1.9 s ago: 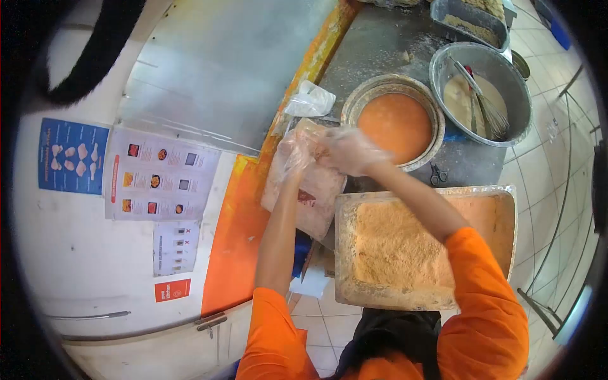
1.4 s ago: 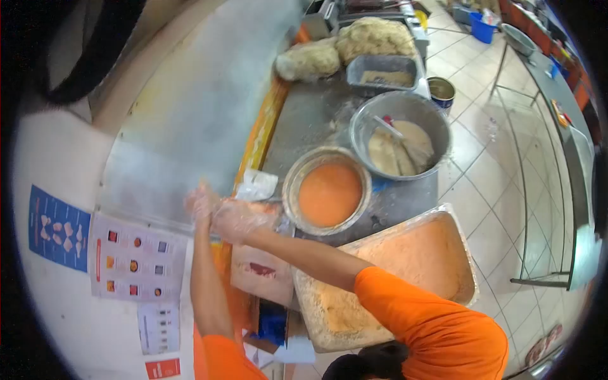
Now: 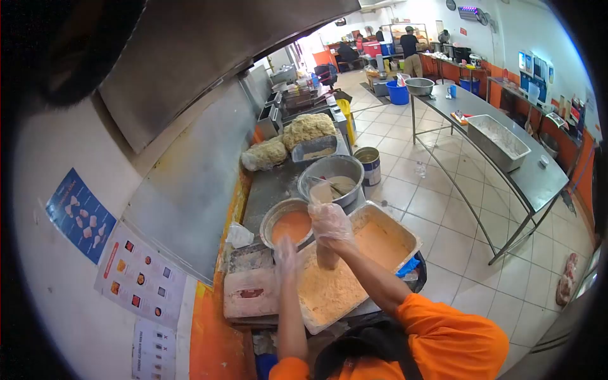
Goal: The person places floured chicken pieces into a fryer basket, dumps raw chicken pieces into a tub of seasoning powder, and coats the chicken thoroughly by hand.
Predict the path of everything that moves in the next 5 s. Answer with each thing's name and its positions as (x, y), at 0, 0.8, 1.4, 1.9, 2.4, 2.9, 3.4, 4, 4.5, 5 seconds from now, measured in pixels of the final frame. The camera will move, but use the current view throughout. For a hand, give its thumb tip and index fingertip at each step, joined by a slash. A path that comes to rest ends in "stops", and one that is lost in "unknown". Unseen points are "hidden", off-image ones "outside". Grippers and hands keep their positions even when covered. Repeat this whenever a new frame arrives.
clear plastic chicken bag: (326, 233) (322, 248) (319, 254) (328, 257) (324, 244) (382, 209) (437, 212) (402, 248) (399, 255) hidden
bunch of raw chicken pieces: (327, 255) (323, 260) (330, 275) (334, 260) (349, 271) (348, 260) stops
left hand: (294, 242)/(291, 235) (320, 257)/(324, 247) (315, 262)/(323, 253) (298, 254)/(304, 250) (291, 238)/(289, 241) (338, 278)/(336, 282) (360, 272)/(353, 274) (362, 273)/(351, 279) (359, 282)/(349, 286) (359, 274)/(349, 279)
right hand: (315, 218)/(316, 218) (316, 222)/(324, 227) (306, 242)/(317, 240) (355, 233)/(357, 244) (358, 224)/(356, 232) (394, 180)/(387, 175) (441, 196)/(437, 193) (411, 259)/(406, 250) (406, 261)/(403, 259) (404, 205)/(399, 210)

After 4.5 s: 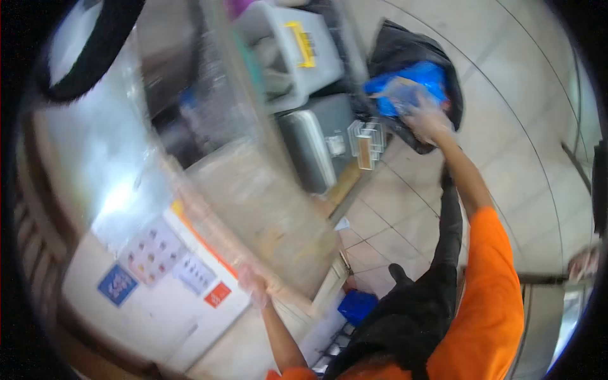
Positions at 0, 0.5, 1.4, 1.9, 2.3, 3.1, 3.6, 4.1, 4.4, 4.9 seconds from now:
bunch of raw chicken pieces: (238, 212) (238, 212) (238, 212) (234, 215) (236, 223) (214, 235) (221, 228) (225, 233) (210, 249) (219, 232)
left hand: (253, 267)/(248, 258) (244, 267)/(242, 255) (266, 253)/(270, 240) (232, 251)/(229, 235) (222, 253)/(231, 243) (219, 271)/(203, 246) (214, 232)/(209, 220) (200, 221)/(219, 208) (211, 245)/(210, 227) (225, 230)/(224, 221)
right hand: (412, 119)/(408, 106) (226, 295)/(232, 262) (263, 256)/(274, 248) (230, 256)/(237, 236) (242, 246)/(240, 228) (221, 255)/(228, 237) (208, 208)/(222, 192) (224, 210)/(221, 198) (199, 241)/(211, 233) (217, 235)/(225, 225)

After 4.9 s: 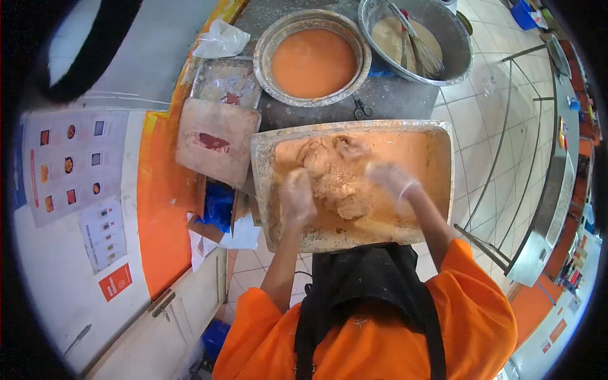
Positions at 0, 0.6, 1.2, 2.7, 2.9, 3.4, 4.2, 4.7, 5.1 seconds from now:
bunch of raw chicken pieces: (333, 176) (342, 177) (344, 184) (345, 183) (342, 182) (344, 169) (352, 174) (348, 183) (346, 190)
left hand: (313, 178)/(308, 169) (327, 146)/(321, 145) (337, 178)/(328, 166) (321, 154)/(317, 153) (318, 178)/(313, 159) (345, 200)/(341, 173) (328, 181)/(318, 142) (332, 179)/(318, 165) (330, 212)/(324, 200)
right hand: (371, 174)/(368, 171) (350, 158)/(348, 161) (354, 176)/(350, 165) (349, 155)/(344, 141) (354, 170)/(353, 157) (373, 188)/(372, 182) (371, 155)/(365, 144) (377, 184)/(377, 169) (379, 177)/(383, 170)

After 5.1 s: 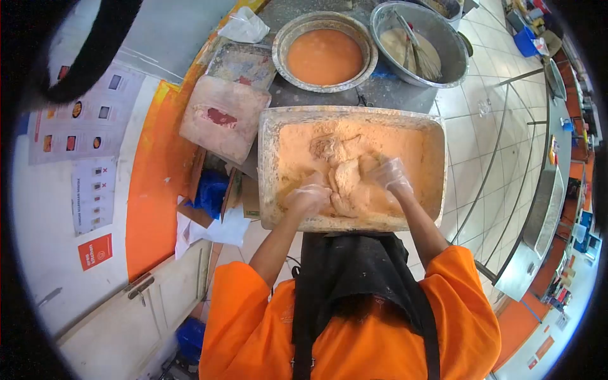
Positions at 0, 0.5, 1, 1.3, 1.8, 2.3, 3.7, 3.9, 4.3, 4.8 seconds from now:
floured chicken piece: hidden hidden hidden hidden hidden hidden hidden (380, 192) (381, 195) (367, 166)
floured chicken piece: hidden hidden hidden hidden hidden hidden hidden hidden (341, 199) (350, 167)
left hand: (327, 195)/(321, 184) (321, 198)/(316, 198) (316, 178)/(309, 170) (318, 180)/(312, 173) (315, 176)/(308, 171) (317, 176)/(315, 178) (322, 97)/(321, 101) (333, 165)/(327, 158) (347, 183)/(341, 176) (353, 175)/(355, 163)
right hand: (376, 166)/(380, 161) (380, 161)/(387, 152) (401, 173)/(403, 164) (376, 189)/(381, 181) (388, 149)/(395, 153) (364, 180)/(368, 178) (382, 112)/(384, 111) (371, 194)/(380, 188) (377, 200)/(383, 192) (374, 163)/(380, 165)

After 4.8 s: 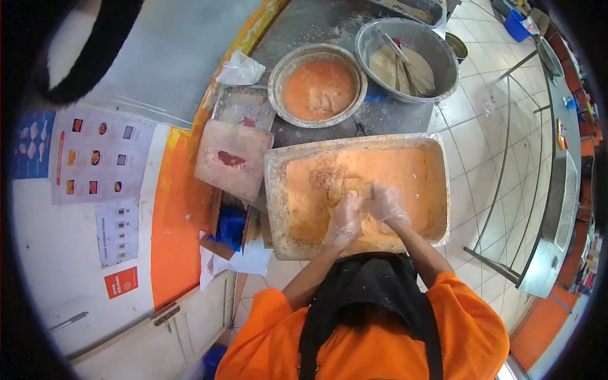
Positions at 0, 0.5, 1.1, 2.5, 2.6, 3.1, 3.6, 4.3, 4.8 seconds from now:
floured chicken piece: (368, 194) (349, 97) hidden hidden hidden hidden hidden hidden hidden
floured chicken piece: (351, 197) (318, 115) hidden hidden hidden hidden hidden hidden hidden
floured chicken piece: hidden hidden hidden (357, 188) (357, 184) (321, 69) hidden hidden hidden
floured chicken piece: hidden hidden hidden (338, 187) (338, 186) (309, 115) (294, 113) hidden hidden
floured chicken piece: hidden hidden hidden hidden hidden hidden hidden (334, 212) (355, 200)
floured chicken piece: hidden hidden hidden hidden hidden hidden hidden (307, 194) (338, 201)
left hand: (355, 204)/(354, 193) (317, 111)/(311, 108) (319, 157)/(318, 148) (346, 192)/(337, 187) (347, 188)/(340, 183) (308, 110)/(304, 111) (305, 121)/(297, 118) (315, 196)/(308, 189) (338, 205)/(331, 199)
right hand: (373, 190)/(380, 191) (349, 95)/(358, 95) (365, 155)/(370, 157) (359, 187)/(363, 181) (355, 186)/(361, 183) (327, 66)/(333, 68) (359, 198)/(366, 191) (329, 228)/(338, 216) (354, 203)/(362, 204)

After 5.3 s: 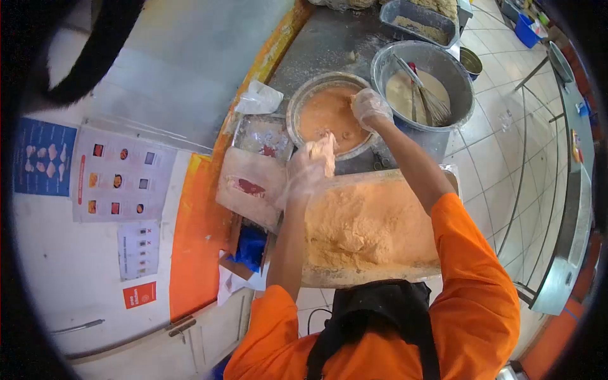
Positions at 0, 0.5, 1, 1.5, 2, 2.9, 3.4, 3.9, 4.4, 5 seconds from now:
floured chicken piece: (325, 152) (311, 131) (312, 126) (312, 126) hidden hidden hidden hidden hidden hidden
floured chicken piece: hidden hidden (392, 249) (381, 223) (351, 108) hidden hidden hidden hidden hidden
floured chicken piece: hidden hidden (348, 248) (365, 224) (323, 124) hidden hidden hidden hidden hidden
left hand: (321, 161)/(315, 153) (322, 135)/(315, 134) (347, 250)/(346, 247) (376, 227)/(368, 226) (326, 140)/(320, 133) (294, 228)/(275, 221) (292, 231)/(280, 226) stops
right hand: (359, 99)/(363, 104) (386, 215)/(394, 215) (398, 248)/(402, 250) (387, 222)/(391, 225) (354, 112)/(354, 111) (367, 125)/(368, 122) (365, 117)/(366, 115) (371, 123)/(372, 118) (367, 124)/(370, 118) (373, 109)/(376, 104)

